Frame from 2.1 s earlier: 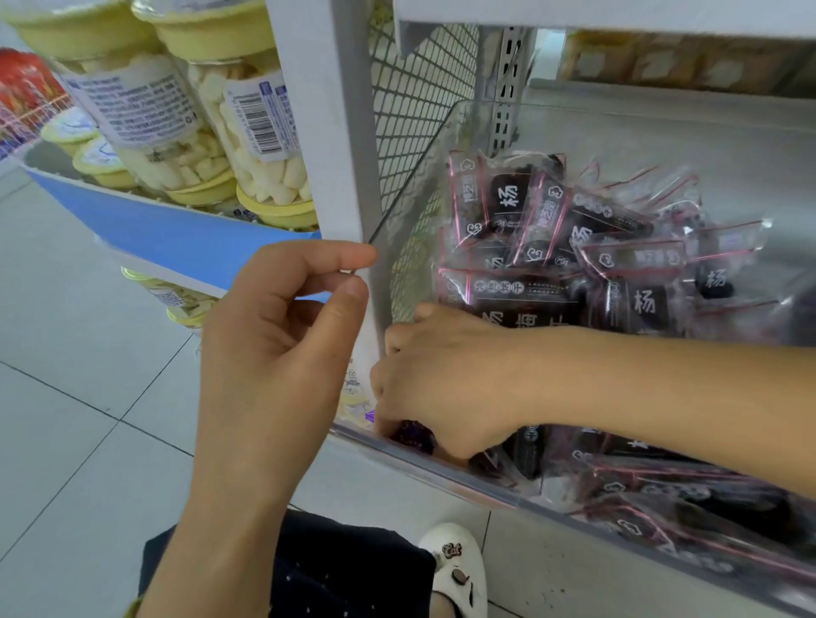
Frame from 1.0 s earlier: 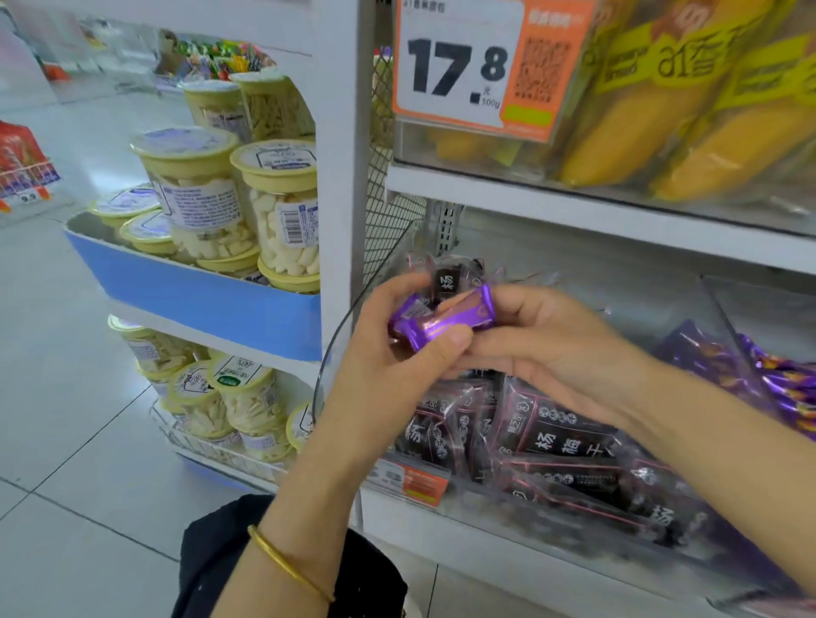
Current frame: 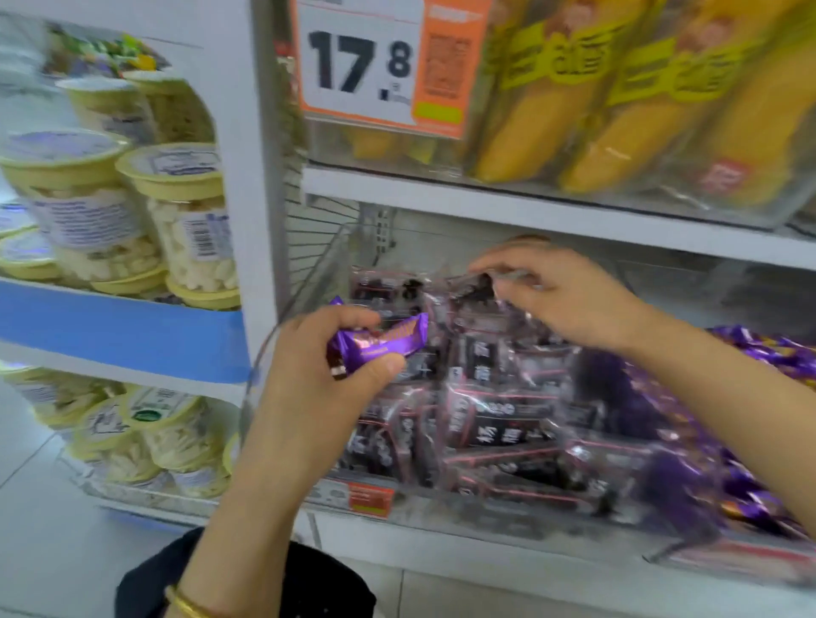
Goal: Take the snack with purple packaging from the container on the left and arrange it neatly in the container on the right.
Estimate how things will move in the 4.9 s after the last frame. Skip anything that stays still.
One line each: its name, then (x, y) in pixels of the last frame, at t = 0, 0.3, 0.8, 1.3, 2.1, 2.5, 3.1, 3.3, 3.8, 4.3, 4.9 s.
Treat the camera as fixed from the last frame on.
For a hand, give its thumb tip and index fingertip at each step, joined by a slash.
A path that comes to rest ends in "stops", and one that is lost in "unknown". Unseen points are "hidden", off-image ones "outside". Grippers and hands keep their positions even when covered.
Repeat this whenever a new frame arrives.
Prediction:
purple snack packet: (385, 342) (573, 356) (710, 386) (683, 335) (665, 345) (735, 384) outside outside outside outside outside
purple snack packet: (344, 334) (536, 326) (698, 343) (690, 289) (670, 296) (740, 329) outside outside outside outside outside
left hand: (410, 359)/(388, 320) (584, 386)/(571, 293) (717, 408)/(676, 298) (571, 396)/(572, 306) (587, 373)/(565, 335) (576, 466)/(569, 456) outside outside outside outside/(789, 370) outside
right hand: (489, 284)/(464, 271) (653, 331)/(626, 323) (721, 375)/(704, 337) (696, 310)/(699, 280) (679, 319)/(665, 289) (756, 358)/(736, 321) outside outside outside outside outside

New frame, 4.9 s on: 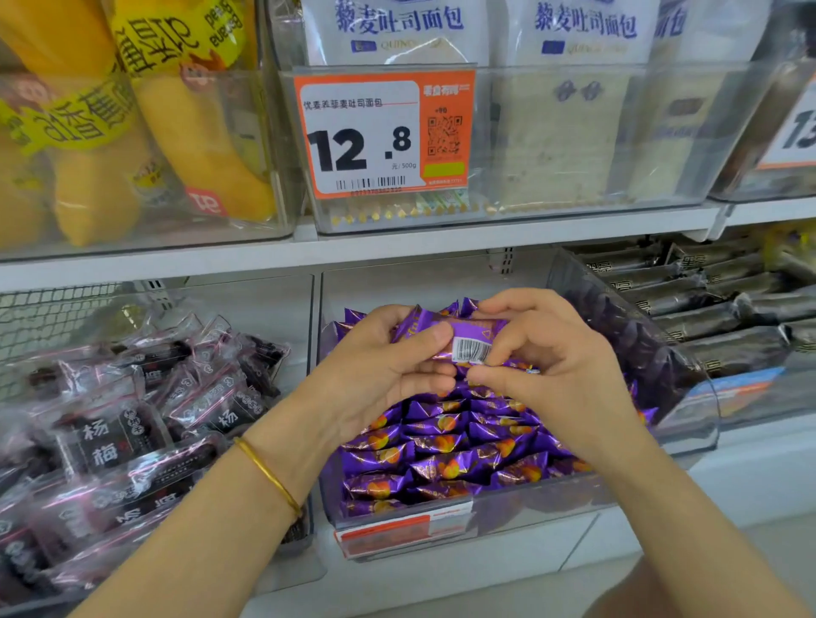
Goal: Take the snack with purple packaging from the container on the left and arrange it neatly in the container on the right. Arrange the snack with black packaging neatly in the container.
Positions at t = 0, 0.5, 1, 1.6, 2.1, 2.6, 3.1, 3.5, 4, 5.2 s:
purple snack packet: (459, 339) (512, 334) (605, 344) (635, 411) (619, 421) hidden hidden hidden hidden hidden
purple snack packet: (418, 329) (463, 339) (575, 335) hidden hidden hidden hidden hidden hidden hidden
black snack packet: hidden hidden hidden hidden hidden (187, 518) (187, 518) (167, 534) (191, 529) (248, 481)
black snack packet: hidden hidden hidden hidden hidden hidden (202, 419) (202, 419) (202, 419) (241, 403)
left hand: (454, 329)/(450, 320) (463, 301)/(484, 312) (622, 359)/(608, 320) (623, 415)/(633, 396) (540, 393)/(577, 388) (221, 449)/(233, 419) (139, 473)/(131, 429) (111, 468)/(78, 462) (91, 557)/(99, 517) (227, 525)/(221, 500)
right hand: (470, 374)/(486, 369) (547, 309)/(559, 334) (623, 383)/(602, 330) (657, 445)/(622, 412) (673, 437)/(622, 431) (258, 370)/(218, 372) (245, 496)/(255, 484) (126, 571)/(136, 528) (170, 494)/(170, 499) (240, 375)/(219, 367)

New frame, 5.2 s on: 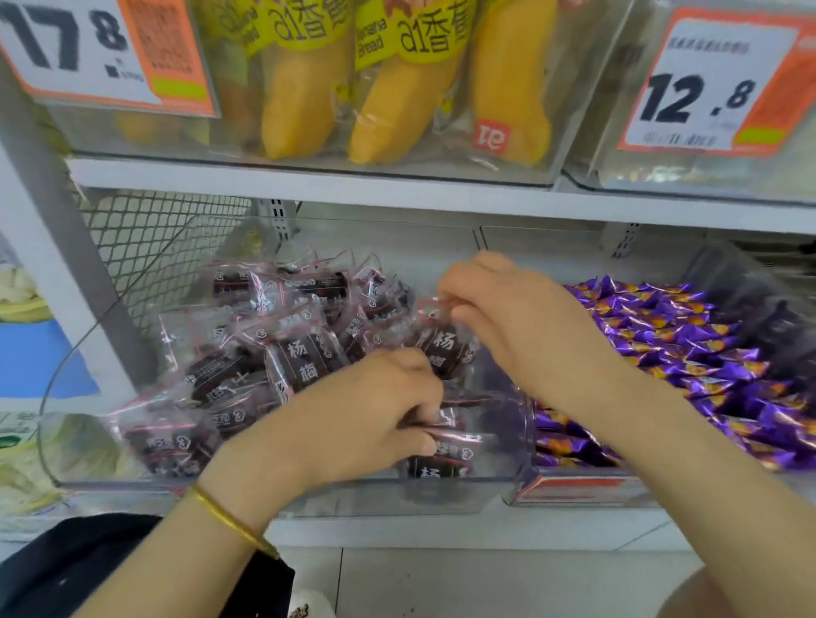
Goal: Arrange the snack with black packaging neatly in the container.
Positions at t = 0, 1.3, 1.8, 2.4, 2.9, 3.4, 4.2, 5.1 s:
black snack packet: (449, 414) (435, 438) stops
black snack packet: (442, 342) (451, 382) (441, 384) (415, 386) stops
black snack packet: hidden (386, 336) (392, 351) (430, 364) (418, 347) (422, 358) (422, 358) (420, 347)
black snack packet: hidden hidden hidden hidden (363, 359) (357, 382) (344, 331) (395, 309)
left hand: (446, 450)/(435, 427) (437, 397)/(440, 382) (399, 412)/(415, 376) (364, 390)/(352, 379) (369, 389)/(366, 386) (345, 358)/(345, 369) (306, 281)/(307, 290) (344, 334)/(343, 318)
right hand: (463, 315)/(447, 304) (412, 322)/(401, 331) (401, 365)/(384, 366) (423, 331)/(458, 351) (417, 338)/(425, 335) (423, 335)/(435, 338) (412, 330)/(401, 306) (433, 313)/(417, 277)

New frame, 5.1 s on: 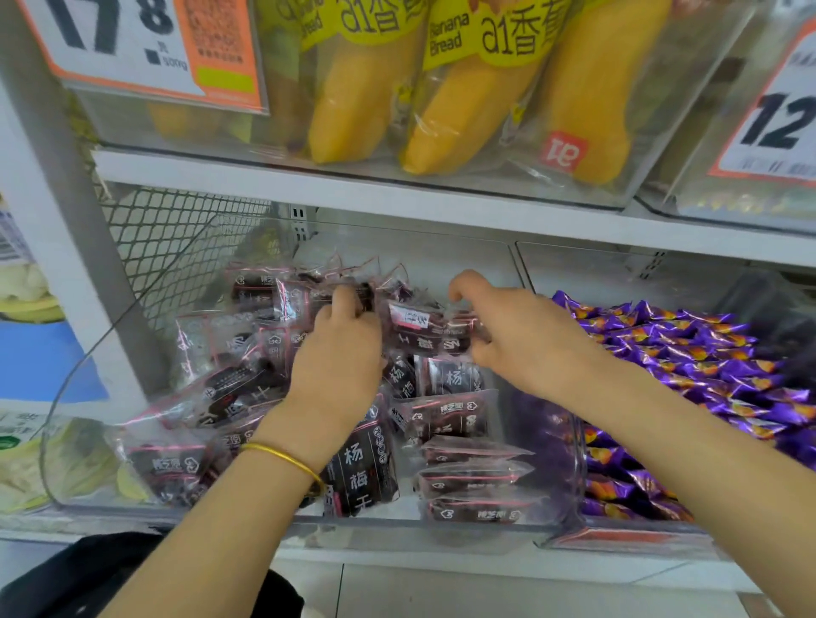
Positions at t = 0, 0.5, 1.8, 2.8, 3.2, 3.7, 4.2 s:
black snack packet: (427, 327) (472, 290) (464, 301) (448, 337) (447, 340) (450, 348) (476, 335)
black snack packet: hidden hidden hidden (374, 306) (376, 296) (465, 311) (460, 292)
left hand: (369, 349)/(368, 332) (430, 333)/(447, 298) (467, 322)/(469, 306) (408, 376)/(387, 323) (352, 253)/(363, 235) (454, 300)/(469, 289) (446, 261)/(446, 292)
right hand: (469, 334)/(453, 295) (539, 297)/(505, 273) (462, 347)/(459, 327) (453, 345)/(460, 338) (466, 348)/(472, 351) (480, 346)/(467, 345) (539, 365)/(505, 334)

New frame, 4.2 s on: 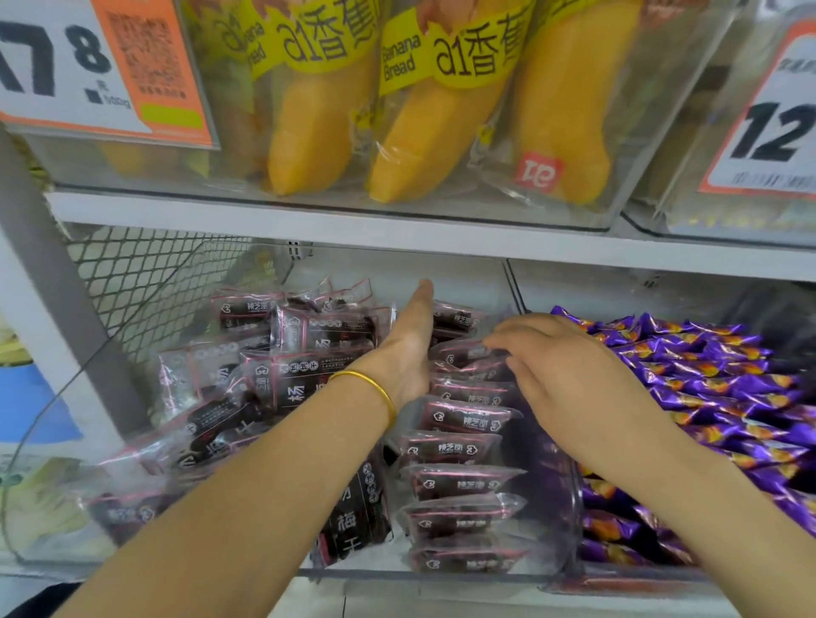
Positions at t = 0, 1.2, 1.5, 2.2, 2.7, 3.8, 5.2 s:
black snack packet: (354, 512) (399, 493) (488, 533) (500, 552) stops
black snack packet: hidden hidden hidden hidden hidden (198, 595) (243, 563)
left hand: (434, 283)/(437, 313) (403, 489)/(386, 467) (486, 532)/(483, 495) (405, 342)/(448, 359) (428, 326)/(424, 337) (270, 514)/(259, 467) (301, 460)/(305, 462)
right hand: (534, 391)/(496, 359) (448, 488)/(438, 447) (482, 415)/(450, 403) (509, 367)/(482, 333) (513, 375)/(487, 342) (294, 470)/(283, 427) (365, 368)/(331, 385)

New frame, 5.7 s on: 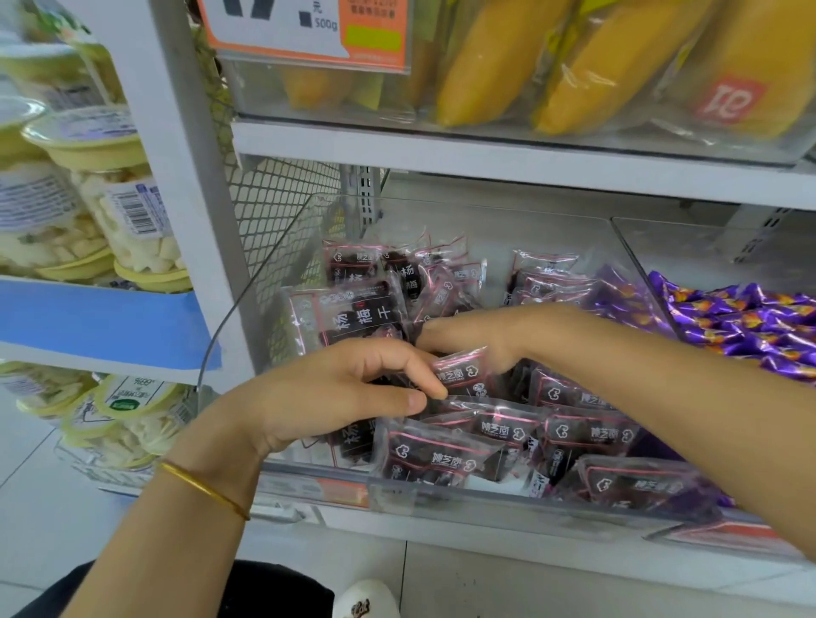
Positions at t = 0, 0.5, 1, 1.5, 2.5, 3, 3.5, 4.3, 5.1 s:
black snack packet: (433, 456) (433, 456) (433, 456) (433, 456) (433, 456) (463, 449) (495, 458) (513, 464) (513, 464)
black snack packet: (456, 375) (462, 378) (490, 385) (492, 386) (486, 381) (486, 381) (488, 382) (493, 388) (502, 399)
left hand: (426, 405)/(451, 398) (430, 406)/(451, 400) (460, 383)/(468, 384) (464, 384)/(470, 391) (437, 328)/(439, 331) (459, 462)/(447, 406) (486, 458)/(485, 419) (454, 285)/(455, 274) (447, 297)/(450, 290)
right hand: (456, 372)/(440, 370) (445, 350)/(439, 350) (465, 360)/(463, 352) (518, 294)/(477, 300) (482, 321)/(472, 318) (523, 450)/(448, 325) (485, 386)/(449, 325) (509, 400)/(468, 335) (468, 304)/(482, 272)

